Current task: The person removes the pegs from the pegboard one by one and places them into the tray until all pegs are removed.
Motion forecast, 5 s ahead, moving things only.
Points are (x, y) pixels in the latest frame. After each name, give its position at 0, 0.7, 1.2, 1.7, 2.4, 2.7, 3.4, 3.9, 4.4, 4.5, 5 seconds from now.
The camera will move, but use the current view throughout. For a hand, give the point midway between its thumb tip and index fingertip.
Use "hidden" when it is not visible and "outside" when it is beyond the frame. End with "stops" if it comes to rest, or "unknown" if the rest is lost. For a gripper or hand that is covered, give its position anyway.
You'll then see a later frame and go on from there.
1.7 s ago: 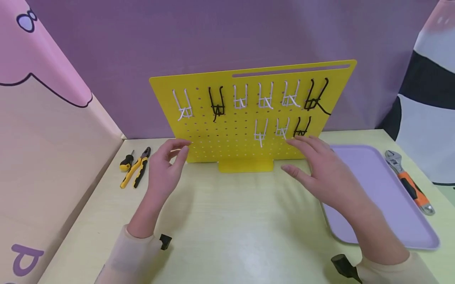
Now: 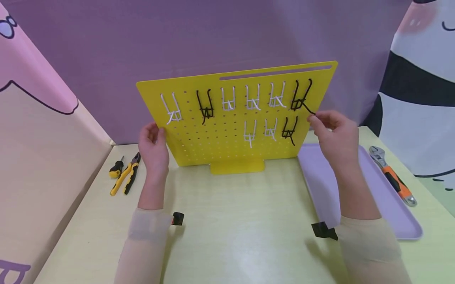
black wire peg hook: (289, 132) (289, 132) (288, 131) (289, 133) (290, 134) (292, 135) (316, 139) (321, 145) (313, 153) (313, 154) (312, 159)
right hand: (317, 117) (305, 124) (302, 124) (301, 124) (302, 125) (304, 126) (326, 126) (330, 132) (321, 141) (321, 143) (320, 148)

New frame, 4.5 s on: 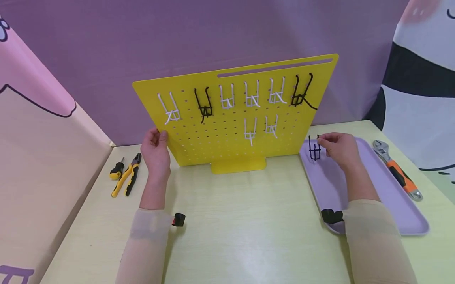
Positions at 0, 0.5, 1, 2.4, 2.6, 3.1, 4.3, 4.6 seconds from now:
right hand: (323, 139) (322, 144) (324, 149) (332, 131) (334, 127) (329, 116) (292, 124) (290, 124)

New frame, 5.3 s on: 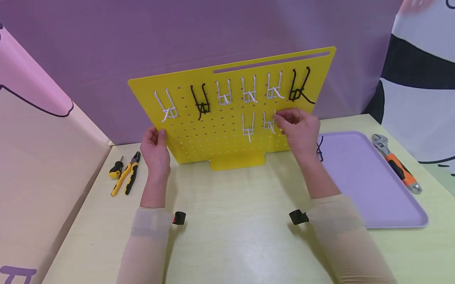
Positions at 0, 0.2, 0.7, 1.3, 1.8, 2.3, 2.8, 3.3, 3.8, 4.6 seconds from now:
white wire peg hook: (269, 123) (268, 123) (268, 123) (268, 124) (269, 124) (269, 123) (270, 125) (272, 128) (289, 126) (315, 120)
right hand: (283, 116) (282, 115) (282, 116) (282, 115) (283, 116) (283, 116) (283, 116) (284, 118) (299, 115) (326, 107)

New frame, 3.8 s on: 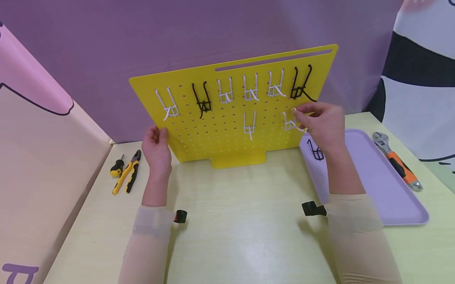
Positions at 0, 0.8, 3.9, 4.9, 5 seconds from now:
white wire peg hook: (290, 124) (317, 119) (333, 151) stops
right hand: (301, 113) (327, 105) (344, 139) (344, 112) (342, 111)

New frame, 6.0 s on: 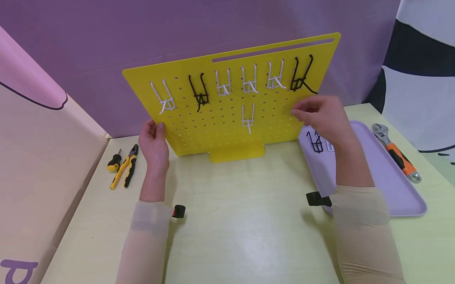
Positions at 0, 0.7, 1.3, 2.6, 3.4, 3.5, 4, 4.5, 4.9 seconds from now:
right hand: (299, 112) (279, 113) (267, 113) (261, 112) (261, 110) (261, 110) (260, 111) (261, 112) (265, 117)

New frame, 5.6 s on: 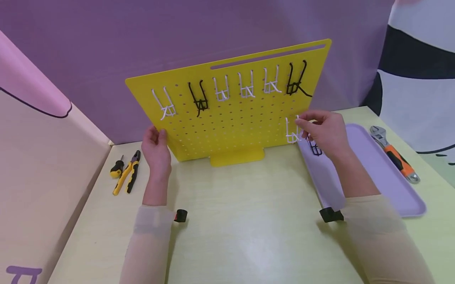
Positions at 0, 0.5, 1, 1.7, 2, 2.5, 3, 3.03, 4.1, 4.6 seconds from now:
white wire peg hook: (292, 135) (320, 135) (342, 138) (351, 143) (346, 147) (343, 147) stops
right hand: (303, 121) (329, 119) (350, 122) (359, 130) (354, 135) (350, 138) (354, 134) (355, 132) (333, 95) (324, 85)

